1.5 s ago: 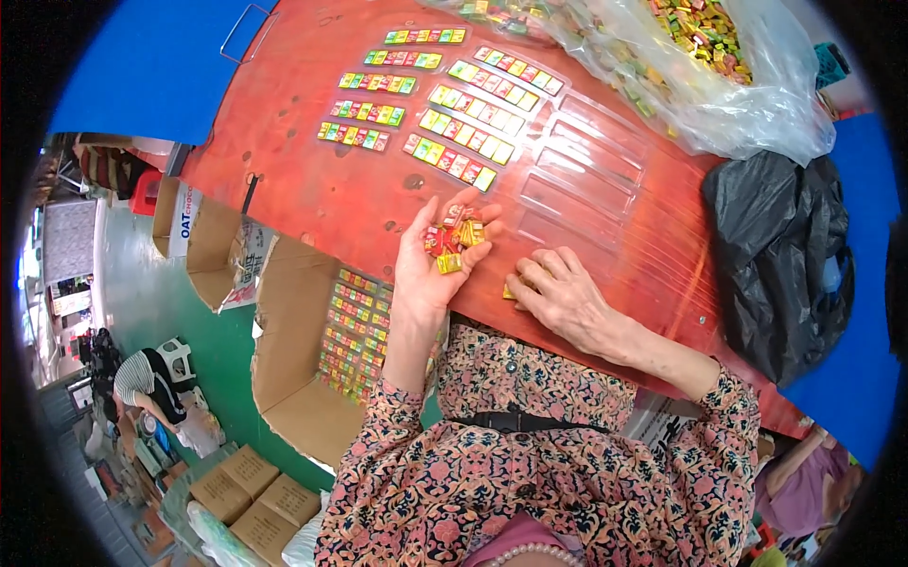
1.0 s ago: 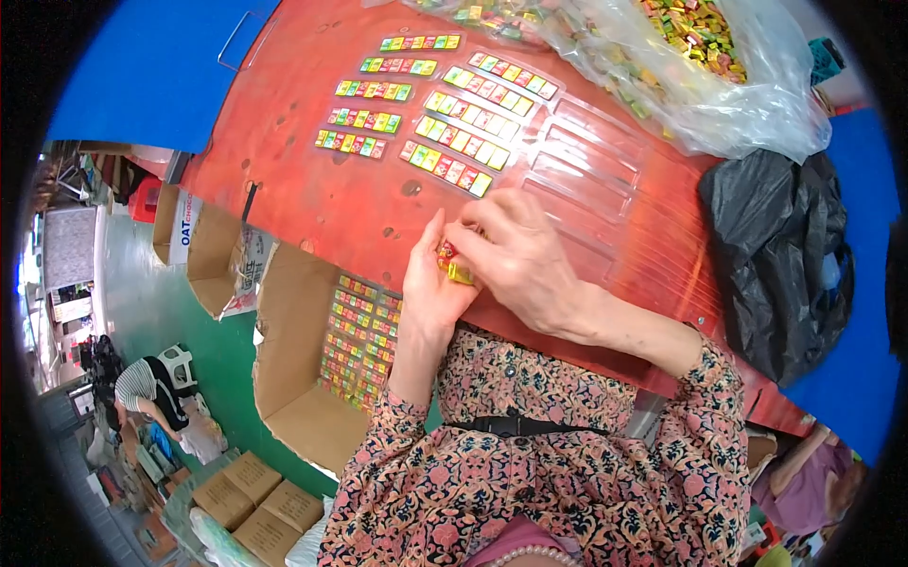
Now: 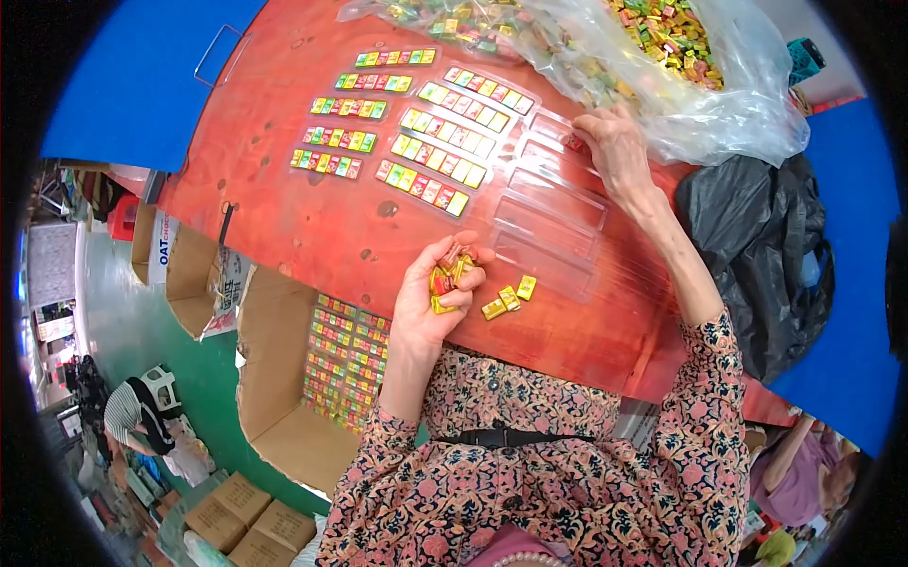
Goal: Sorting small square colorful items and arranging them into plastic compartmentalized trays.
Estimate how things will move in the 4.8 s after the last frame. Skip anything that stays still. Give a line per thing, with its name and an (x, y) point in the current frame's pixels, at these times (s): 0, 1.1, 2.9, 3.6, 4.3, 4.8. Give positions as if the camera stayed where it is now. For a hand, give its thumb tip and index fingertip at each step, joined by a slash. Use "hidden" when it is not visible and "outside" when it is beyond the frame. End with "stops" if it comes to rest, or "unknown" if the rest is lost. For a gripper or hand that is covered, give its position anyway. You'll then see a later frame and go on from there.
handful of mostly yellow wrapped candies: (450, 278) (465, 275) (469, 269) (459, 267) (462, 270) (436, 266)
red wrapped candy: hidden (470, 235) (581, 148) stops
left hand: (442, 238)/(469, 230) (451, 222)/(484, 228) (446, 225)/(490, 220) (434, 220)/(481, 209) (460, 229)/(483, 220) (451, 238)/(453, 230)
right hand: (581, 132)/(579, 124) (488, 242)/(483, 223) (501, 243)/(488, 225) (488, 257)/(468, 236) (551, 163)/(548, 162) (536, 289)/(526, 276)

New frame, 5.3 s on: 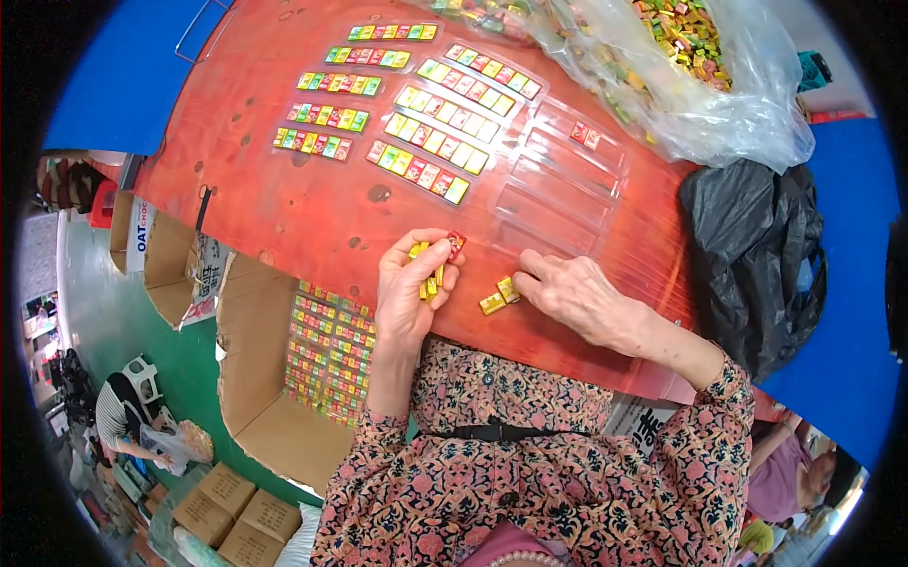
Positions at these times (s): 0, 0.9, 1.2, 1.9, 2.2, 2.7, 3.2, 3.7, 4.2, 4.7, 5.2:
red wrapped candy: (454, 242) (446, 243) (440, 243) (441, 244) (441, 241) (440, 241) (444, 238) (449, 236) (506, 174) (554, 126) (554, 130)
yellow wrapped candy: (542, 219) (565, 112) (691, 41) hidden hidden hidden hidden hidden hidden hidden hidden
right hand: (539, 295)/(531, 282) (573, 120)/(569, 105) (704, 31)/(672, 16) (651, 26)/(654, 24) (652, 26)/(660, 26) (618, 45)/(617, 39) (567, 120)/(571, 112) (530, 156)/(524, 143) (509, 173)/(500, 167) (564, 121)/(562, 111) (561, 117)/(555, 114)

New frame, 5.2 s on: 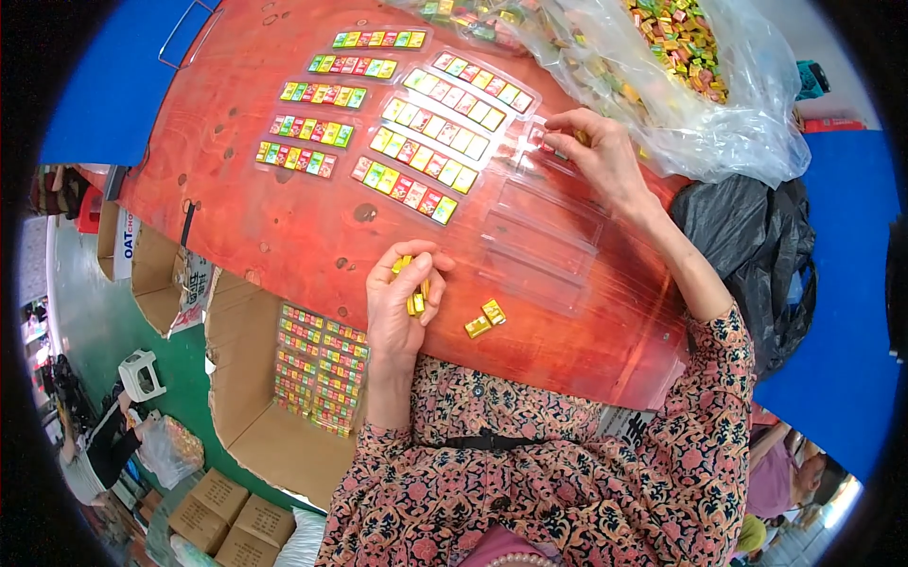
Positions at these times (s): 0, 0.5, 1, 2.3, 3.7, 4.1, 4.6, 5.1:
handful of mostly yellow wrapped candies: (413, 285) (408, 280) (409, 281) (417, 272) (516, 153) (517, 145) (490, 175) (407, 260)
yellow wrapped candy: hidden (539, 161) (545, 138) stops
left hand: (421, 255)/(429, 244) (381, 240)/(423, 239) (384, 241)/(424, 240) (420, 221)/(439, 220) (522, 157)/(512, 162) (525, 151)/(525, 156) (507, 134)/(522, 144) (391, 215)/(435, 211)
right hand: (554, 130)/(548, 126) (551, 140)/(535, 142) (556, 119)/(559, 118) (622, 150)/(613, 159) (604, 163)/(613, 153) (604, 161)/(612, 151) (628, 162)/(628, 153) (698, 75)/(678, 69)

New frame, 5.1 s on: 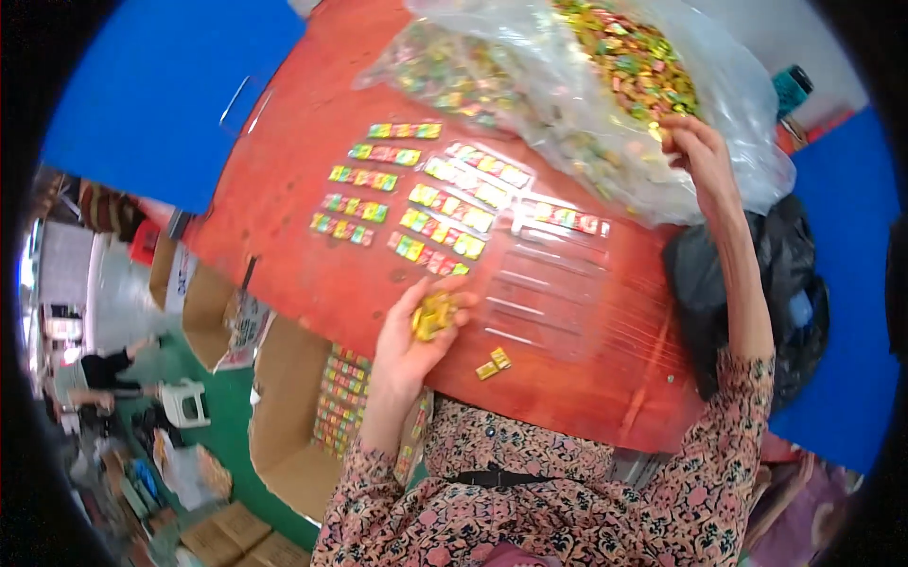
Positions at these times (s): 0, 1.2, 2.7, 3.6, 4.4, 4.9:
handful of mostly yellow wrapped candies: (433, 315) (437, 343) (440, 342) (440, 343) (445, 343) (458, 343)
left hand: (420, 278)/(456, 275) (424, 314)/(451, 308) (425, 314)/(452, 308) (423, 316)/(451, 309) (420, 305)/(473, 295) (439, 308)/(485, 300)
right hand: (674, 128)/(658, 126) (556, 178)/(555, 180) (602, 222)/(602, 218) (616, 215)/(611, 209) (477, 346)/(463, 325) (483, 363)/(474, 349)

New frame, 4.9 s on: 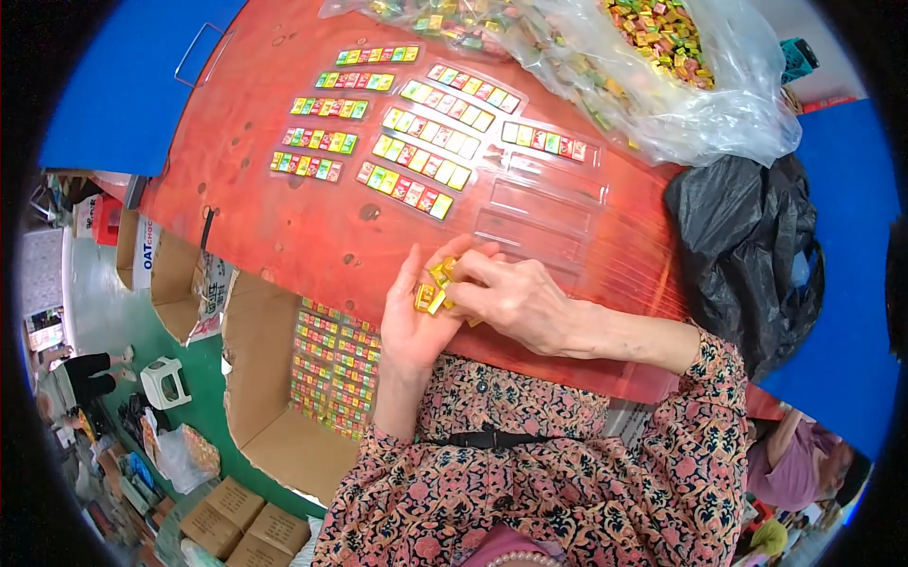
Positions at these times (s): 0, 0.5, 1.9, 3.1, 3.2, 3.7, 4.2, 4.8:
handful of mostly yellow wrapped candies: (437, 286) (430, 280) (428, 272) (453, 296) (465, 307) (472, 263) (459, 285) (431, 250)
pair of yellow wrapped candies: (483, 310) (483, 310) (483, 310) (508, 275) (504, 276) hidden hidden hidden
left hand: (413, 247)/(466, 236) (403, 253)/(437, 242) (403, 244)/(445, 222) (472, 288)/(483, 277) (472, 278)/(489, 270) (491, 254)/(498, 245) (448, 230)/(466, 223) (430, 228)/(431, 216)
right hand: (469, 308)/(457, 293) (598, 143)/(602, 146) (564, 191)/(554, 178) (510, 281)/(516, 269) (511, 277)/(514, 269) (506, 268)/(502, 256) (483, 276)/(465, 255) outside

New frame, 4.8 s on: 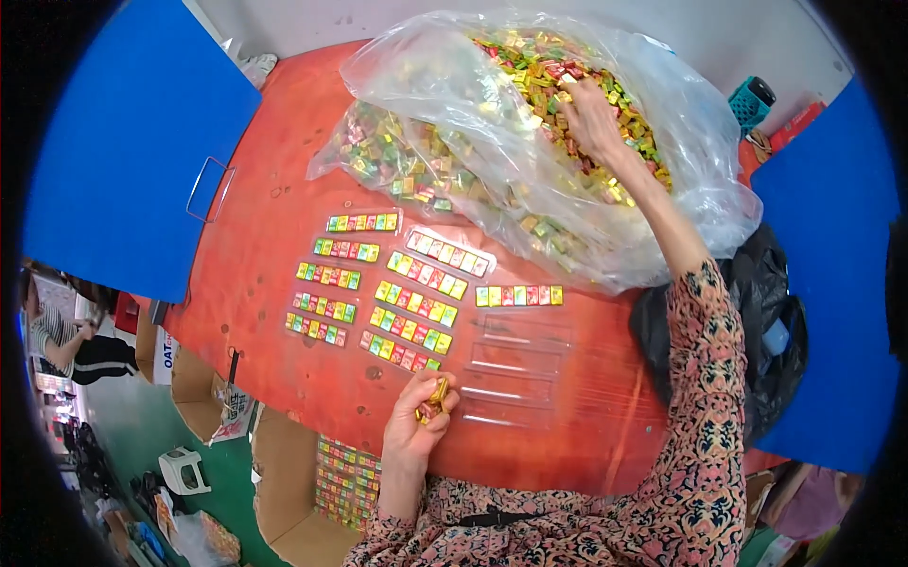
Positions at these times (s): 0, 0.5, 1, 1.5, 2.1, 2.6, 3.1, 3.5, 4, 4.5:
handful of mostly yellow wrapped candies: (431, 401) (434, 393) (450, 388) (505, 367) (452, 439) (419, 439) (419, 438) (419, 438) (421, 438) (417, 426)
handful of mixed-color wrapped candies: hidden hidden (625, 116) (609, 186) (522, 343) (451, 445) (461, 437) stops
red wrapped candy: hidden hidden hidden hidden hidden hidden hidden hidden (522, 332) (514, 349)
left hand: (429, 384)/(429, 373) (430, 377)/(431, 369) (444, 365)/(453, 358) (478, 332)/(522, 330) (442, 421)/(450, 410) (424, 423)/(420, 416) (428, 422)/(424, 415) (424, 423)/(422, 415) (428, 422)/(426, 416) (423, 420)/(413, 406)
right hand: (557, 105)/(566, 92) (552, 86)/(565, 74) (611, 81)/(603, 91) (594, 148)/(583, 171) (478, 444)/(467, 428) (473, 454)/(455, 424) (480, 413)/(468, 400) (484, 394)/(479, 383) (531, 320)/(526, 310) (453, 419)/(448, 403)

